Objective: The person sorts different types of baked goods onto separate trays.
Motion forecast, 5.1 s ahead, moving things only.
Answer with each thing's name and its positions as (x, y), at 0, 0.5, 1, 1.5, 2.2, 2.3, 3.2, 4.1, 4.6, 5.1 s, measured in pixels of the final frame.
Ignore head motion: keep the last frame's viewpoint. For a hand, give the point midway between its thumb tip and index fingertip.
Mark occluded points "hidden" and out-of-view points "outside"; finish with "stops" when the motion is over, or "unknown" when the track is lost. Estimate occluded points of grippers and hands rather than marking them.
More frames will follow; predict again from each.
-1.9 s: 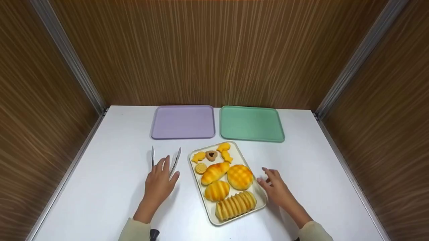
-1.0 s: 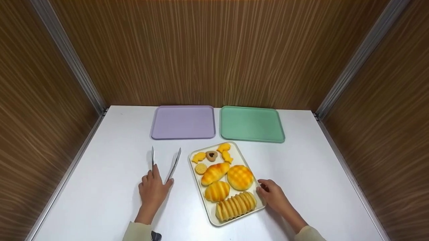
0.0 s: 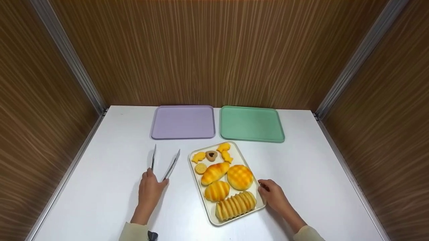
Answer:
metal tongs: (163, 164) (175, 164) (183, 163) (186, 163) (188, 162) (189, 162) (186, 151) (193, 135) (194, 134) (194, 141)
orange fish-shaped cookie: (198, 157) (198, 157) (198, 157) (198, 157) (198, 156) (199, 156) (197, 143) (200, 128) (201, 130) (202, 131)
left hand: (162, 172) (172, 171) (178, 169) (180, 168) (183, 167) (183, 167) (183, 155) (189, 140) (189, 139) (190, 146)

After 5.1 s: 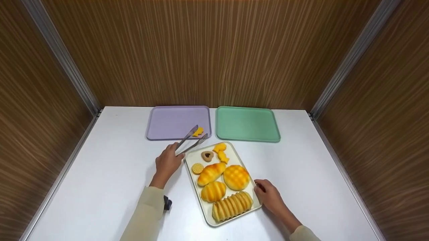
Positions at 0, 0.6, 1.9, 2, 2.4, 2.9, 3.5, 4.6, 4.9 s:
metal tongs: (190, 142) (193, 155) (194, 161) (194, 161) (193, 159) (186, 153) (178, 139) stops
brown heart-shaped cookie: (207, 156) (207, 156) (208, 156) (208, 156) (207, 154) (201, 146) (189, 130) (185, 129) (185, 129)
left hand: (186, 147) (187, 160) (189, 165) (189, 164) (188, 163) (182, 157) (174, 144) stops

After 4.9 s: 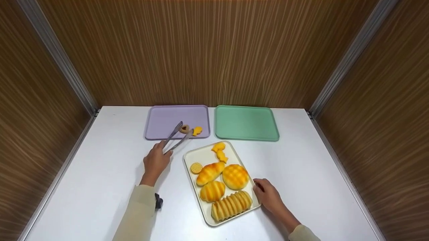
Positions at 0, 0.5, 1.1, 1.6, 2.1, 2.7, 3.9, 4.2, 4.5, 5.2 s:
metal tongs: (175, 138) (190, 152) (197, 155) (201, 154) (205, 152) (207, 150) (200, 149) (197, 149) (196, 150) (192, 147)
orange fish-shaped cookie: (219, 147) (219, 147) (219, 147) (219, 147) (219, 147) (219, 146) (212, 145) (210, 145) (209, 146) (204, 142)
left hand: (173, 144) (185, 156) (192, 159) (196, 157) (200, 155) (202, 153) (194, 152) (192, 152) (191, 153) (186, 150)

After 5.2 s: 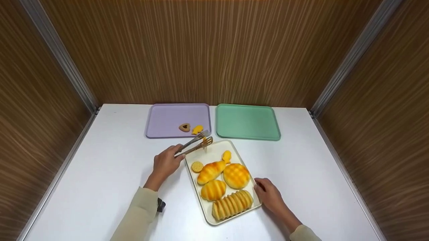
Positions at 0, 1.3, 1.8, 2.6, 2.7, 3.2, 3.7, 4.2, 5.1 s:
metal tongs: (193, 145) (163, 128) (159, 134) (182, 142) (187, 146) (206, 152) (210, 153) stops
orange fish-shaped cookie: (205, 141) (170, 122) (169, 126) stops
left hand: (188, 149) (162, 135) (156, 140) (178, 148) (184, 150) (200, 157) (204, 157) stops

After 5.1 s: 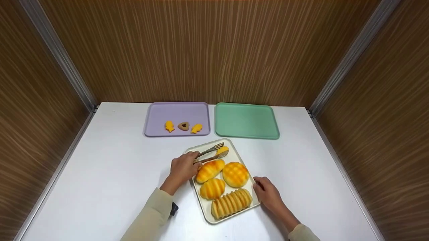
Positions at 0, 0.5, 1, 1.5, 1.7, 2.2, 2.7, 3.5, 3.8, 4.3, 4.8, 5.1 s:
metal tongs: (210, 153) (210, 153) (208, 151) (201, 143) (201, 144) (199, 143) (182, 132) (155, 124) (154, 125) (150, 133) (154, 135) (159, 135)
orange fish-shaped cookie: (223, 151) (222, 150) (220, 148) (212, 142) (212, 143) (209, 142) (192, 128) (161, 118) (159, 120) (158, 125) stops
left hand: (205, 156) (204, 156) (202, 154) (195, 149) (195, 149) (193, 148) (178, 138) (154, 132) (152, 134) (149, 142) (150, 142) (155, 144)

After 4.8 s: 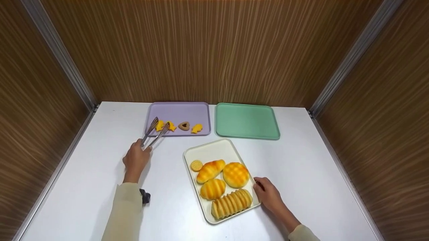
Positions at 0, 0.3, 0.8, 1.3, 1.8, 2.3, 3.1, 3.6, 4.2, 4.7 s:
metal tongs: (154, 135) (159, 135) (171, 149) (178, 164) (181, 168) (183, 165) (183, 165) (180, 154) (182, 132) (186, 126)
round yellow biscuit: (196, 165) (196, 165) (196, 165) (196, 165) (196, 165) (195, 162) (196, 161) (193, 149) (191, 127) (193, 121)
left hand: (151, 142) (155, 144) (166, 156) (169, 168) (172, 172) (175, 170) (175, 170) (174, 159) (177, 139) (182, 132)

